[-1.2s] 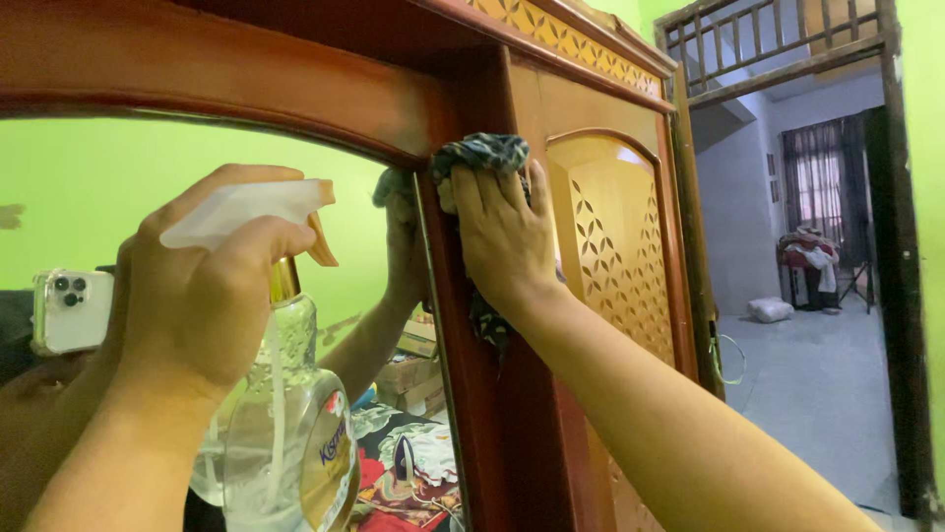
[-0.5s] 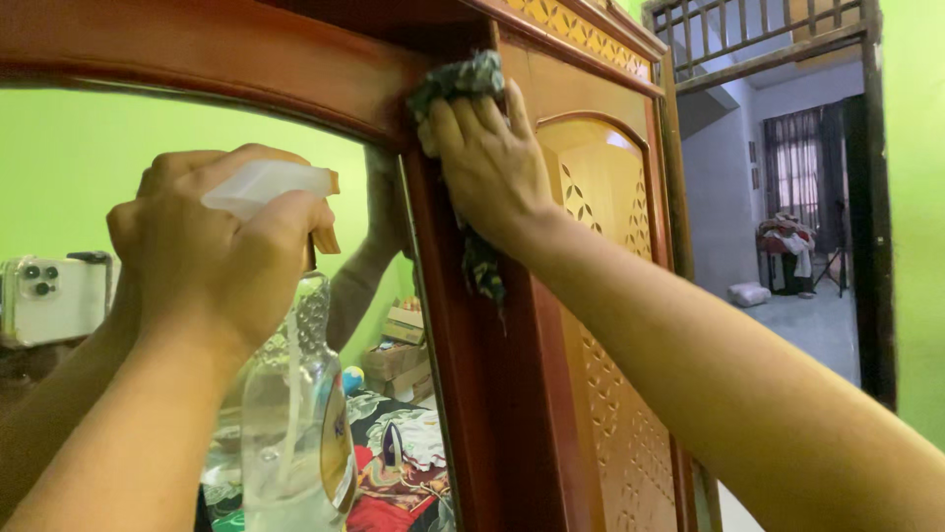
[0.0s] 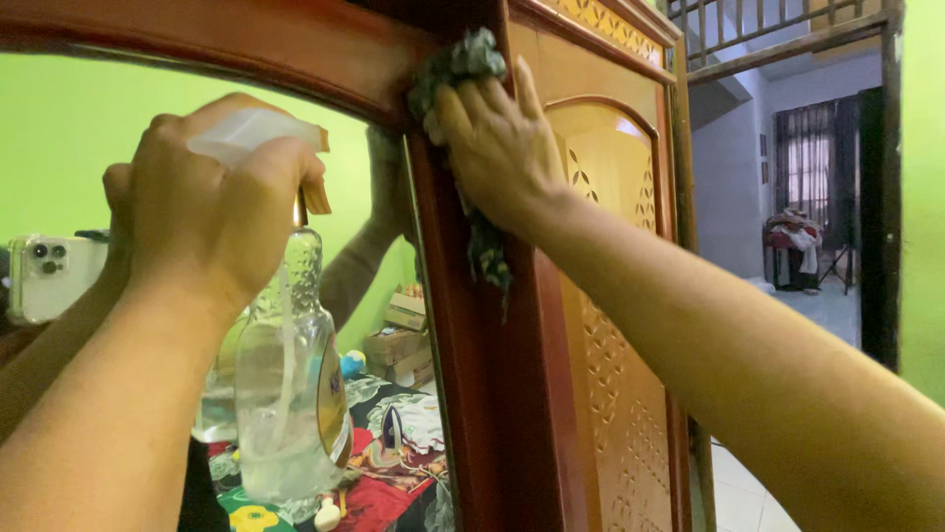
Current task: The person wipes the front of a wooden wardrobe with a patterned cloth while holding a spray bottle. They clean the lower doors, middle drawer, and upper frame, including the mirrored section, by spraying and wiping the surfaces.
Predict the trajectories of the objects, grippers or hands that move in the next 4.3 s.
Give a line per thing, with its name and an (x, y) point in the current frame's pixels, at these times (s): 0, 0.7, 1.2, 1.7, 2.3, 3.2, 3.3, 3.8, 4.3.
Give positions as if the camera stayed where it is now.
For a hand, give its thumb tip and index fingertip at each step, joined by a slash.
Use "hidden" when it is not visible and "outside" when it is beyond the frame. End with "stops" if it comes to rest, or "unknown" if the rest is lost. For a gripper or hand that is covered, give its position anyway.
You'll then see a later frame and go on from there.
clear spray bottle: (288, 328) (299, 329) (290, 331) (297, 342) (285, 323) (351, 352) (345, 358) (351, 352) (335, 395)
dark patterned cloth: (461, 86) (465, 46) (465, 74) (471, 118) (458, 73) (492, 156) (493, 212) (490, 159) (484, 82)
left hand: (303, 143)/(319, 155) (317, 161)/(320, 172) (320, 167)/(308, 190) (319, 179)/(287, 166) (311, 154)/(265, 128) (367, 209)/(328, 181) (367, 214)/(322, 181) (368, 223)/(333, 192) (369, 251)/(338, 210)
right hand: (465, 131)/(448, 89) (462, 89)/(448, 53) (471, 131)/(455, 84) (475, 158)/(458, 108) (462, 117)/(445, 74) (492, 204)/(480, 152) (498, 258)/(478, 207) (490, 214)/(479, 164) (489, 140)/(481, 83)

